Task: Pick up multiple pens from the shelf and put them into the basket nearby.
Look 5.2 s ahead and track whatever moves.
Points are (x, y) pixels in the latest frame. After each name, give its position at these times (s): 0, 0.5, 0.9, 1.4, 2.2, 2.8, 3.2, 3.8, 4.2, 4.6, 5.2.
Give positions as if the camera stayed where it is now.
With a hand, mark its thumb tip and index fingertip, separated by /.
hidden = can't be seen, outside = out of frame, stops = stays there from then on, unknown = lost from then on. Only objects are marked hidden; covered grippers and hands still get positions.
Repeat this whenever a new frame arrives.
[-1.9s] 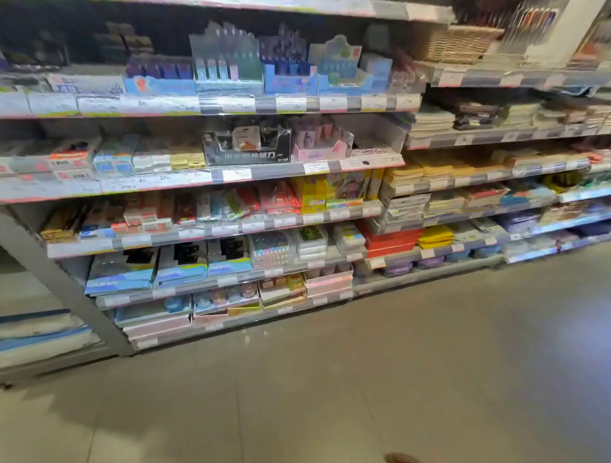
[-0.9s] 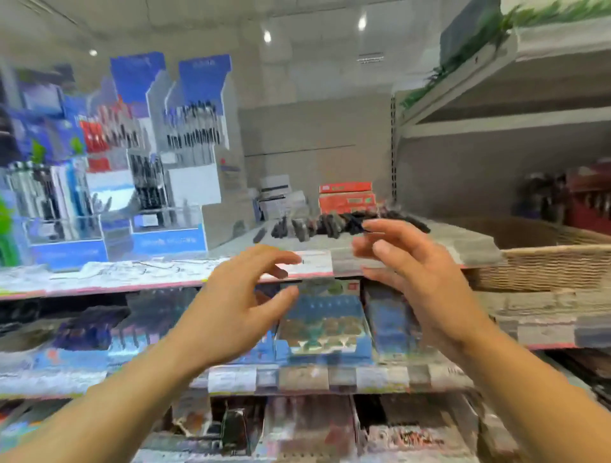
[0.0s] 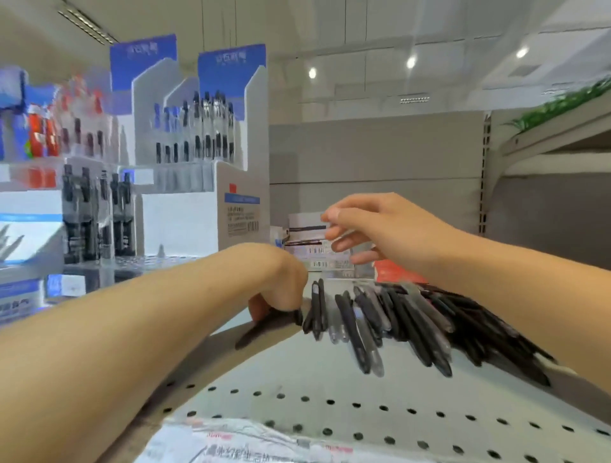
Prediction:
black pen with yellow label: (286, 315) (332, 264) (348, 268) (341, 271) (356, 273) (359, 272) (365, 273) (362, 274) (362, 273) (378, 265) (383, 291)
black pen with grey top: (278, 319) (278, 319) (278, 319) (275, 305) (328, 280) (328, 281) (343, 279) (339, 282) (335, 281) (356, 271) (343, 297)
black pen with yellow label: hidden hidden hidden hidden hidden (303, 316) (335, 256) (342, 273) (345, 272) (362, 262) (351, 276)
black pen with grey top: hidden hidden hidden hidden hidden hidden (314, 311) (314, 311) (319, 280) (347, 211) (334, 260)
left hand: (284, 302)/(278, 309) (331, 213)/(335, 196) (295, 266)/(285, 272) (293, 278)/(289, 277) (340, 271)/(343, 283) (307, 297)/(307, 285) (338, 269)/(334, 258) (314, 270)/(306, 270) (304, 278)/(301, 269) (328, 219)/(339, 217) (340, 272)/(337, 282)
right hand: (326, 211)/(319, 224) (324, 258)/(325, 199) (338, 262)/(329, 178) (330, 254)/(322, 189) (335, 248)/(337, 192) (340, 243)/(334, 234) (344, 240)/(342, 233) (340, 238)/(340, 233) (330, 252)/(336, 228) (364, 223)/(363, 223) (327, 260)/(325, 241)

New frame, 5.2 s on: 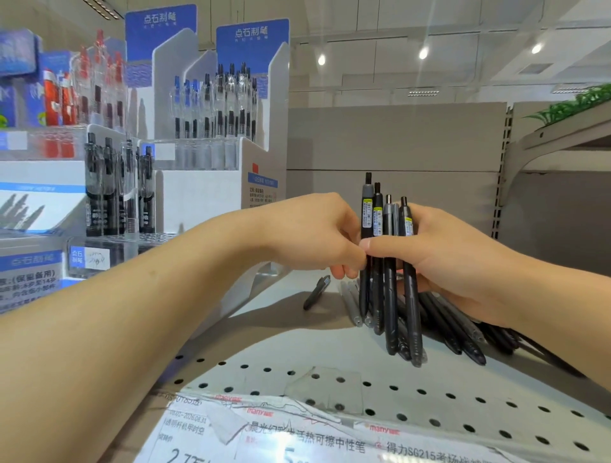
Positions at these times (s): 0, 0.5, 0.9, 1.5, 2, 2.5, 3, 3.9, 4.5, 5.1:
black pen with yellow label: (411, 279) (422, 291) (441, 260) (437, 253) (426, 268) (447, 267) (453, 272) (453, 273) (455, 265) (450, 278)
black pen with grey top: (390, 277) (404, 286) hidden hidden hidden hidden hidden hidden hidden hidden
black pen with yellow label: (378, 263) (386, 262) (433, 236) hidden hidden hidden hidden hidden hidden hidden
black pen with grey top: (367, 243) (377, 259) (422, 231) hidden hidden hidden hidden hidden hidden hidden
slim black pen: (317, 292) (312, 306) (357, 218) (421, 243) (413, 258) hidden hidden hidden hidden hidden
clear pen: hidden hidden (351, 304) (351, 304) (348, 297) (397, 244) (421, 262) (426, 264) (427, 256) (419, 271)
clear pen: hidden hidden hidden (363, 307) (363, 307) (363, 307) (363, 307) (374, 231) (438, 219) hidden
black pen with yellow label: hidden hidden hidden hidden hidden hidden hidden (355, 300) (355, 300) (346, 256)
left hand: (366, 259)/(361, 268) (313, 286)/(307, 288) (357, 240)/(355, 245) (374, 258)/(378, 266) (343, 294)/(334, 283) (399, 252)/(400, 250) (413, 236)/(395, 259) (366, 250)/(367, 254) (360, 239)/(360, 253) (331, 274)/(329, 271)
right hand: (354, 245)/(352, 227) (352, 263)/(348, 237) (381, 197)/(396, 201) (394, 201)/(392, 197) (378, 222)/(390, 183) (408, 224)/(407, 224) (404, 231)/(404, 224) (403, 233)/(405, 218) (404, 239)/(408, 214) (392, 254)/(390, 240)

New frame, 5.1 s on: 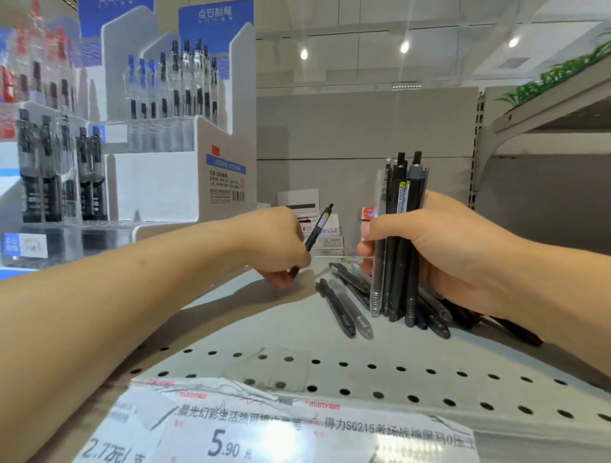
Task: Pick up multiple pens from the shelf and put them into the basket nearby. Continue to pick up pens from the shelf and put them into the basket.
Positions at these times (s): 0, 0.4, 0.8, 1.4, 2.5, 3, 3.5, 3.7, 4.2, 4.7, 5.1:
black pen with yellow label: (401, 246) (400, 244) (403, 241) (447, 194) outside outside outside outside outside hidden hidden
black pen with yellow label: (312, 239) (348, 209) (370, 238) hidden hidden hidden hidden hidden hidden hidden hidden
black pen with yellow label: hidden (335, 306) (335, 306) (335, 306) (335, 306) (335, 306) (335, 306) (335, 306) (335, 306) (327, 302) (322, 259)
left hand: (298, 259)/(299, 257) (345, 240)/(349, 233) (364, 248)/(365, 258) (375, 221)/(378, 226) outside unknown
right hand: (354, 232)/(354, 219) (359, 234)/(356, 213) (356, 223)/(356, 214) (389, 194)/(384, 189) outside outside/(577, 329) outside/(580, 299) outside/(585, 266) (554, 261)/(501, 229) (348, 200)/(343, 190) (337, 229)/(342, 227)

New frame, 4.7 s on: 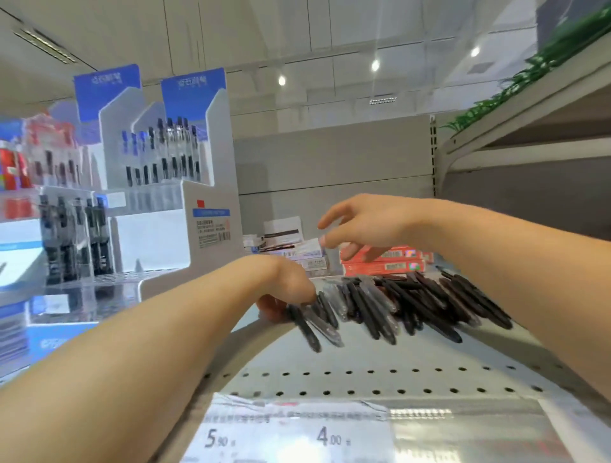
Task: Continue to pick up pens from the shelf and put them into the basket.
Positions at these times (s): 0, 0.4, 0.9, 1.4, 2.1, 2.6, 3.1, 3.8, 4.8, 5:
black pen with yellow label: (304, 327) (292, 294) (324, 257) (315, 275) (329, 275) (337, 273) (346, 272) stops
clear pen: (323, 327) (323, 327) (323, 327) (318, 329) (328, 273) (336, 271) (344, 272) (343, 272) (348, 275) (351, 279)
black retractable pen: hidden hidden hidden hidden (311, 309) (321, 312) (289, 294) (334, 269) (341, 270) (345, 273)
black pen with yellow label: hidden hidden hidden hidden hidden hidden (322, 312) (322, 312) (334, 267) (334, 268)
left hand: (305, 292)/(293, 307) (312, 239)/(314, 236) (302, 247)/(303, 251) (313, 306)/(302, 313) (334, 214)/(341, 201) (329, 289)/(321, 296) (299, 268)/(301, 261) (317, 214)/(329, 216) (337, 261)/(351, 256) (327, 258)/(339, 258)
right hand: (315, 238)/(312, 227) (308, 263)/(313, 260) (327, 257)/(320, 240) (319, 241)/(322, 229) (320, 253)/(316, 243) (327, 250)/(319, 243) (331, 248)/(324, 245) (331, 251)/(333, 250) (329, 239)/(331, 236) (335, 239)/(339, 240)

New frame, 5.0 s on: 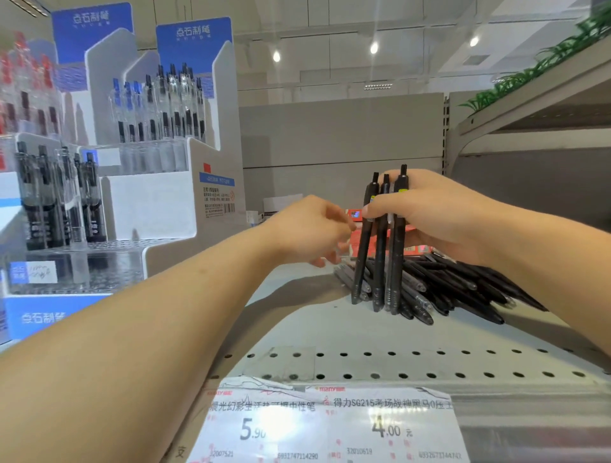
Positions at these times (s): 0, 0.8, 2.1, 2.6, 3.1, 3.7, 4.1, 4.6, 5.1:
black pen with yellow label: (398, 241) (389, 245) (369, 226) (347, 227) (391, 234) (415, 233) (490, 237) (464, 251) (488, 240)
clear pen: (346, 283) (314, 283) (361, 235) (358, 238) (405, 242) (434, 245) hidden hidden hidden
black retractable pen: hidden hidden (327, 288) (309, 293) (327, 244) (418, 285) (490, 247) hidden hidden
black pen with grey top: hidden hidden hidden (323, 280) (323, 280) (353, 291) (366, 296) (339, 270) (426, 241)
left hand: (345, 233)/(356, 234) (309, 281)/(297, 284) (343, 248)/(339, 257) (305, 266)/(312, 264) (337, 227)/(339, 212) (452, 256)/(441, 262) (358, 267)/(344, 277) (358, 238)/(369, 216) (433, 175)/(434, 176)
right hand: (359, 211)/(364, 211) (351, 225)/(350, 207) (341, 218)/(344, 219) (339, 213)/(341, 214) (380, 206)/(382, 206) (416, 216)/(404, 226) (459, 203)/(457, 200) (434, 227)/(429, 219) (415, 233)/(407, 209)

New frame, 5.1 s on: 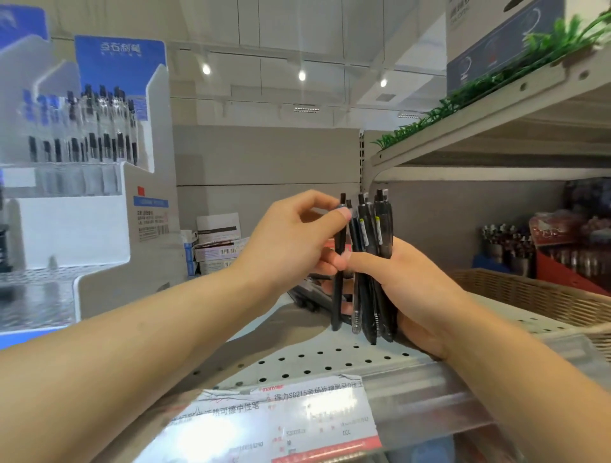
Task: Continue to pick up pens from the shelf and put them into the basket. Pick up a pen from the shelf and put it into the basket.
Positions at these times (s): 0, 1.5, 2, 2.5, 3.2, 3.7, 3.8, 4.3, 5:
black pen with yellow label: (370, 265) (503, 289) (507, 311) (522, 314) (522, 314) hidden hidden hidden hidden
black pen with yellow label: hidden hidden hidden hidden (304, 308) (310, 310) (312, 300) (330, 255) (328, 257)
left hand: (346, 209)/(348, 209) (507, 317)/(481, 315) unknown
right hand: (335, 254)/(329, 234) (509, 312)/(483, 304) (503, 334)/(464, 318) (489, 320)/(453, 291) (381, 250)/(369, 239) (290, 252)/(284, 248) (290, 256)/(285, 250) (315, 228)/(304, 190) (310, 236)/(290, 208)

